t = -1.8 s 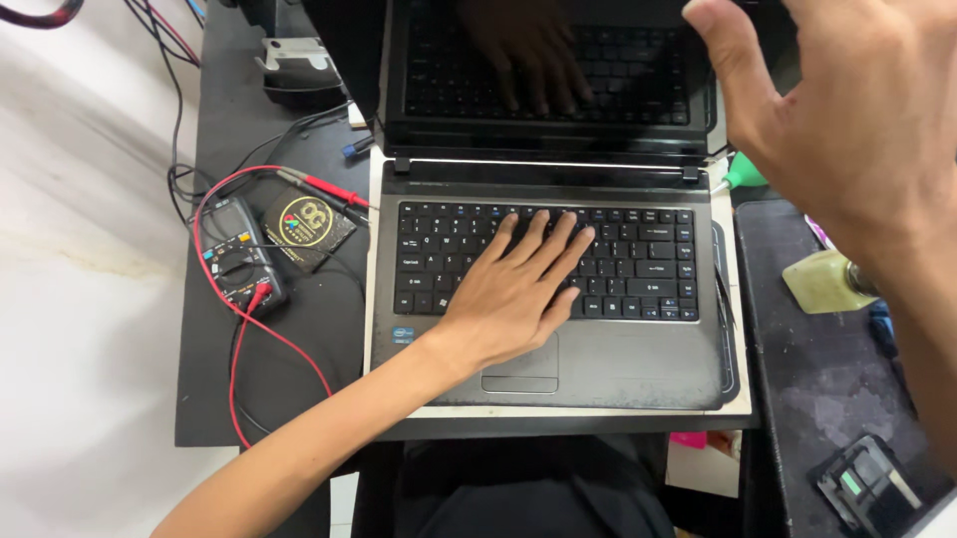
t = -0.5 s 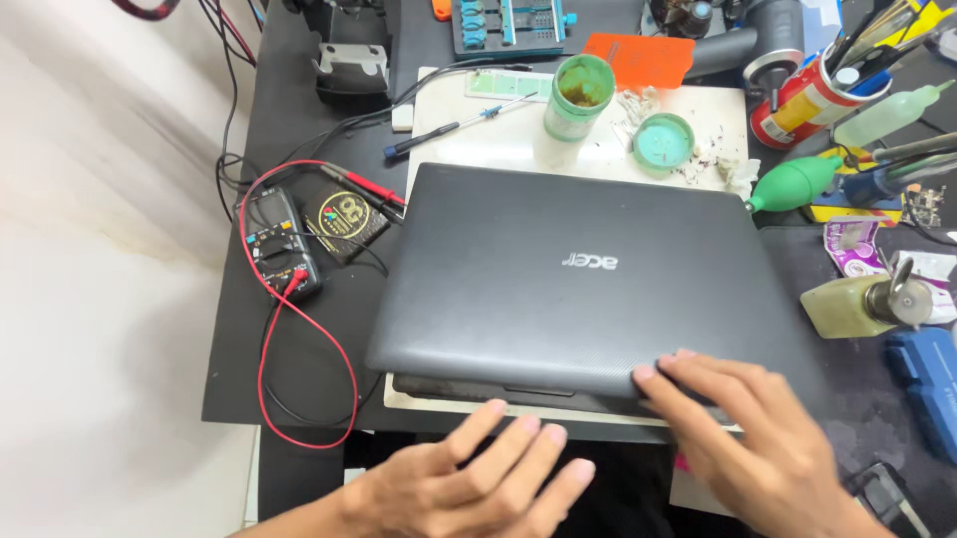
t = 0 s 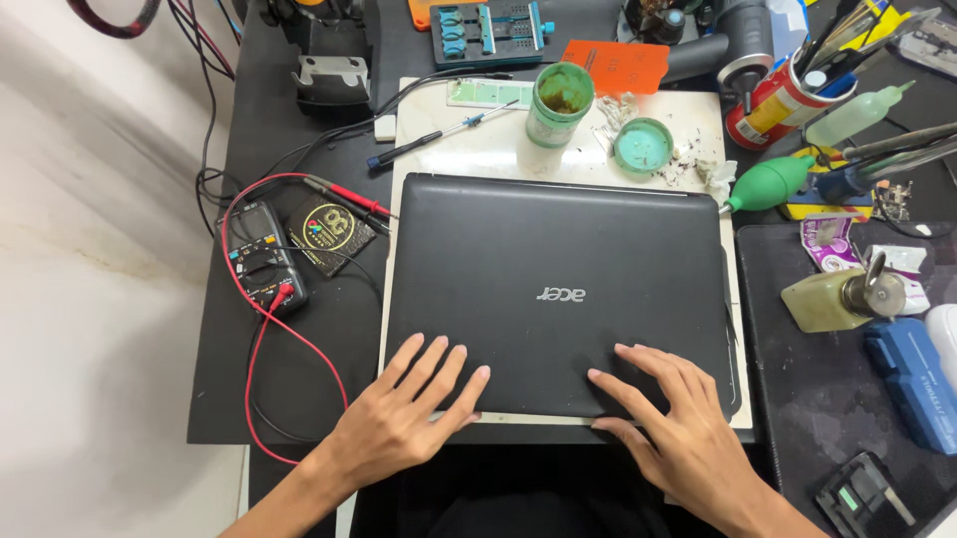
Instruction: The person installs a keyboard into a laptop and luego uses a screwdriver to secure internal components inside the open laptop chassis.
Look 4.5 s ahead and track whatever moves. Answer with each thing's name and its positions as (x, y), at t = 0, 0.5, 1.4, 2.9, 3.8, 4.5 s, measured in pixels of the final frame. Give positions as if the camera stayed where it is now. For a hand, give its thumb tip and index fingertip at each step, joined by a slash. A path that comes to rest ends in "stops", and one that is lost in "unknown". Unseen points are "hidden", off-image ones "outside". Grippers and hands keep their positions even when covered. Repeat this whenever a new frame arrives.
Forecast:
black Acer laptop: (559, 296) (563, 291) (589, 240) (580, 256) (543, 308) (544, 311)
left hand: (477, 415)/(488, 369) (469, 387)/(475, 355) (480, 273)/(471, 246) (400, 261)/(379, 230) (402, 244)/(392, 218) (415, 254)/(383, 201)
right hand: (600, 427)/(596, 372) (674, 415)/(694, 363) (794, 312)/(830, 261) (781, 273)/(793, 240) (705, 289)/(700, 274) (704, 300)/(713, 251)

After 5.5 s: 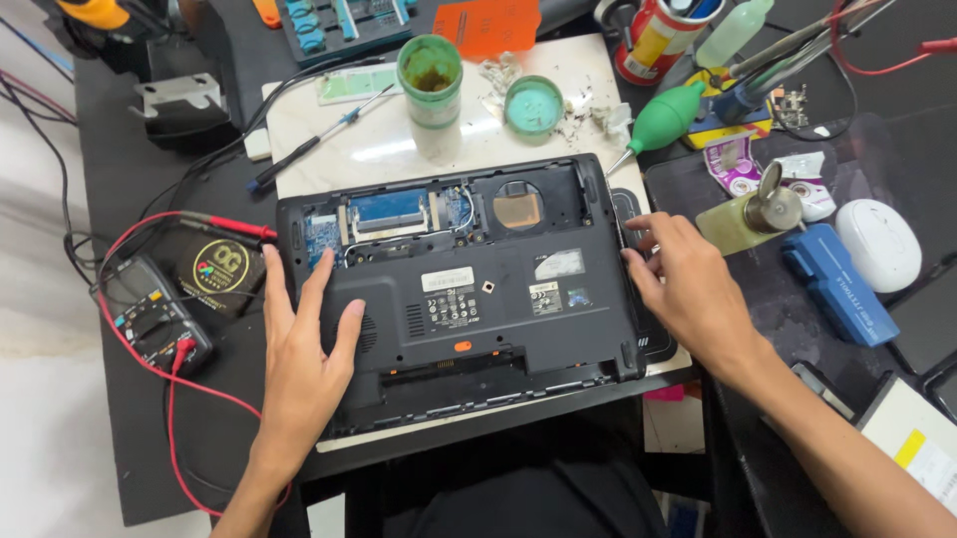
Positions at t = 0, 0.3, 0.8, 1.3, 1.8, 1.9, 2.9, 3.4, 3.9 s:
silver optical drive: (912, 448) (912, 448) (912, 448) (912, 448) (912, 448) (912, 448) outside (771, 374) (741, 339)
metal tweezers: hidden hidden (649, 237) (668, 186) (669, 203) stops
left hand: (360, 307)/(330, 254) (364, 308)/(335, 254) (327, 249)/(307, 239) (304, 154)/(302, 122) (493, 245)/(496, 219) (542, 258)/(547, 233) (915, 462)/(932, 394) (724, 346)/(709, 346) (556, 149)/(523, 143)
right hand: (627, 256)/(634, 226) (624, 254)/(628, 238) (641, 265)/(641, 227) (664, 236)/(672, 215) (576, 321)/(567, 265) (599, 340)/(587, 283) outside (854, 415)/(796, 356) (790, 383)/(774, 345)

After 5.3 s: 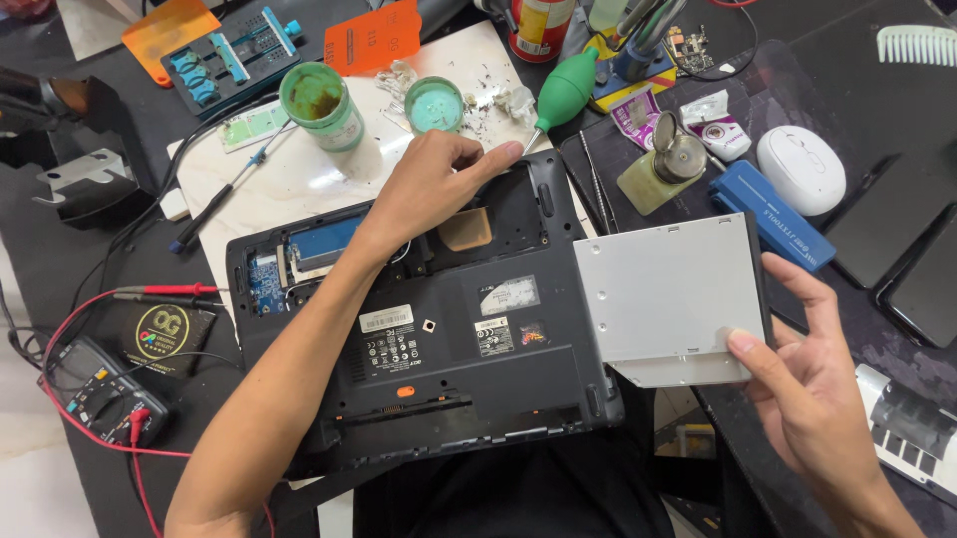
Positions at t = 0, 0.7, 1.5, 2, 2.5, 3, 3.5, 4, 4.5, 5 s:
black Acer laptop: (426, 317) (423, 316) (421, 317) (401, 322) (396, 325) (397, 327) (412, 331) (415, 310) stops
silver optical drive: (670, 302) (646, 301) (606, 313) hidden hidden hidden hidden hidden hidden hidden
black vented laptop cover panel: (906, 430) (906, 430) (906, 430) (906, 430) (906, 430) (906, 430) (906, 430) (906, 430) (881, 434) outside
left hand: (517, 152)/(470, 196) (515, 152)/(460, 199) (509, 147)/(461, 199) (485, 147)/(455, 197) (491, 164)/(447, 202) (500, 179)/(446, 207) (506, 176)/(463, 188) (507, 174)/(458, 189) (539, 193)/(534, 174) (643, 303)/(653, 273)
right hand: (741, 342)/(768, 267) (713, 325)/(709, 260) (934, 312)/(953, 238) (639, 406)/(603, 269) (574, 392)/(577, 261) (547, 431)/(536, 321) (585, 407)/(564, 312) (581, 400)/(574, 309) (761, 417)/(796, 341) (939, 436)/outside

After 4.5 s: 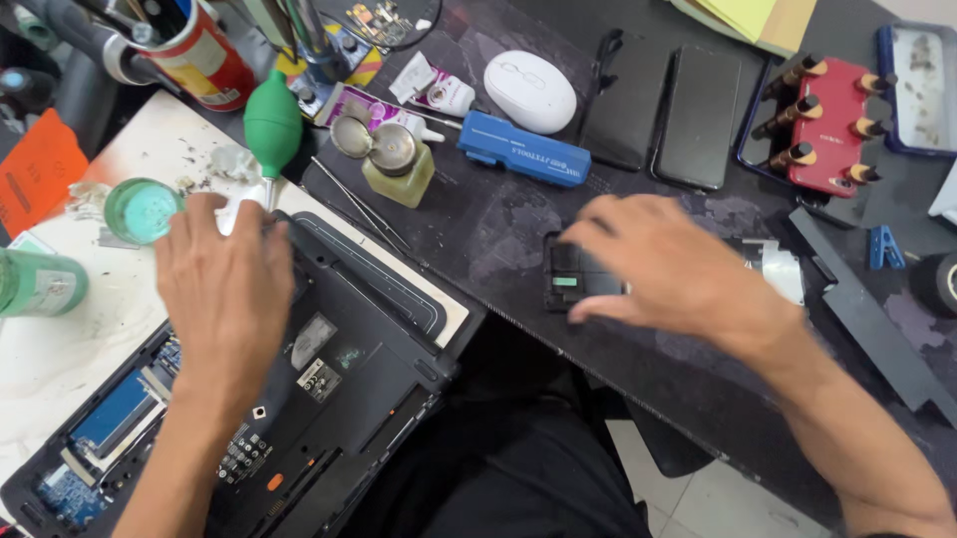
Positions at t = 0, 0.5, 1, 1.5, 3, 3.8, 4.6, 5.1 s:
black vented laptop cover panel: (680, 278) (699, 215) (559, 204) (568, 216) hidden outside stops
left hand: (276, 236)/(258, 221) (409, 296)/(394, 268) (424, 315)/(302, 199) (401, 298)/(326, 188) outside outside/(0, 386) outside outside
right hand: (583, 324)/(578, 241) (663, 287)/(660, 123) (631, 272)/(627, 113) (756, 112)/(698, 118) (101, 408)/(37, 365) (140, 433)/(71, 457) (165, 385)/(81, 415) (116, 314)/(86, 303)

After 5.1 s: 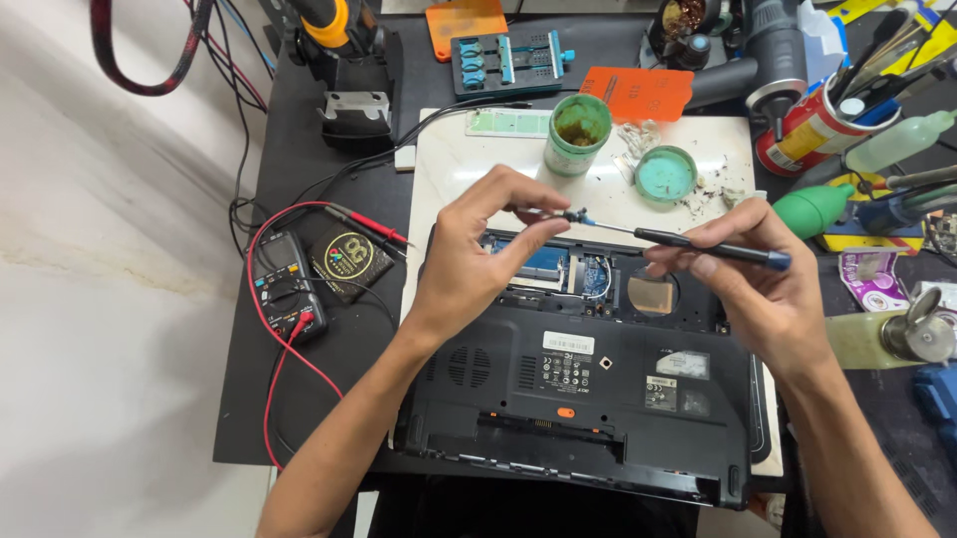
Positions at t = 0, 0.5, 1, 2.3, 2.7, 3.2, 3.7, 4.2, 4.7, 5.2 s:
black screwdriver with blue cap: (646, 235) (670, 236) (669, 238) (713, 240) (750, 248) (762, 250) (789, 270) (941, 306) outside outside
tiny black screw: hidden hidden hidden (548, 200) (569, 224) (573, 223) (598, 232) (726, 259) (852, 312) (817, 315)
left hand: (565, 230)/(563, 199) (581, 259)/(572, 228) (579, 258)/(575, 229) (534, 211)/(543, 199) (553, 220)/(565, 225) (559, 223)/(570, 223) (584, 229)/(594, 233) (714, 248)/(724, 258) (715, 271)/(732, 251) (707, 273)/(725, 249)
right hand: (699, 260)/(704, 241) (737, 250)/(735, 236) (732, 253)/(734, 245) (742, 260)/(757, 250) (831, 266)/(868, 243) (833, 254)/(888, 244) (837, 273)/(905, 274) outside outside (937, 301)/outside

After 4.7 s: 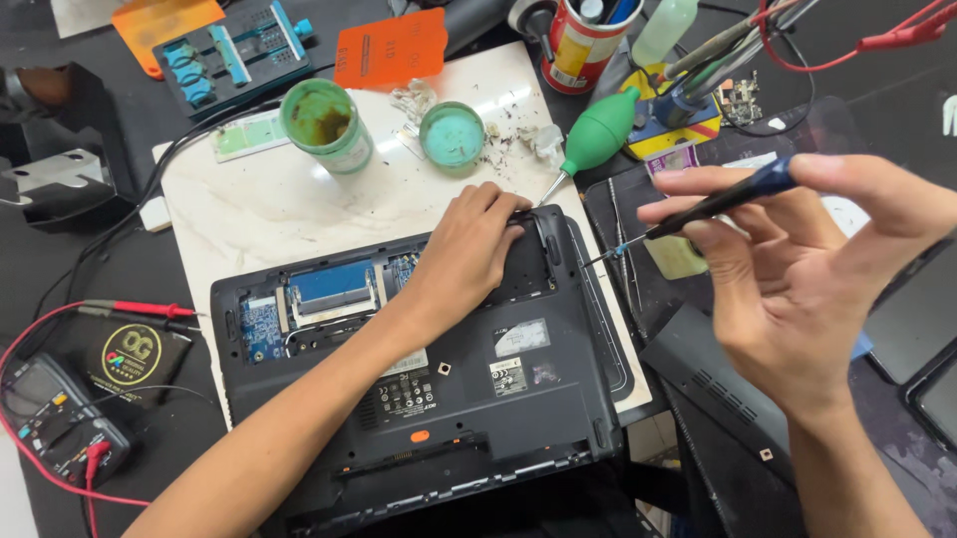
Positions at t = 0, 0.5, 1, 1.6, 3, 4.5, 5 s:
black screwdriver with blue cap: (673, 224) (634, 225) (621, 236) (618, 230) (620, 251) (659, 222) (632, 245)
tiny black screw: (586, 265) (568, 273) (560, 276) hidden hidden hidden hidden
left hand: (519, 232)/(526, 206) (514, 235)/(522, 205) (534, 252)/(552, 225) (561, 291)/(563, 265) (558, 291)/(568, 263) (560, 337)/(535, 207) (546, 280)/(528, 254)
right hand: (699, 218)/(773, 153) (663, 220)/(727, 173) (634, 240)/(708, 198) (639, 227)/(691, 197) (609, 246)/(676, 205) (736, 184)/(835, 118) (699, 238)/(829, 210)

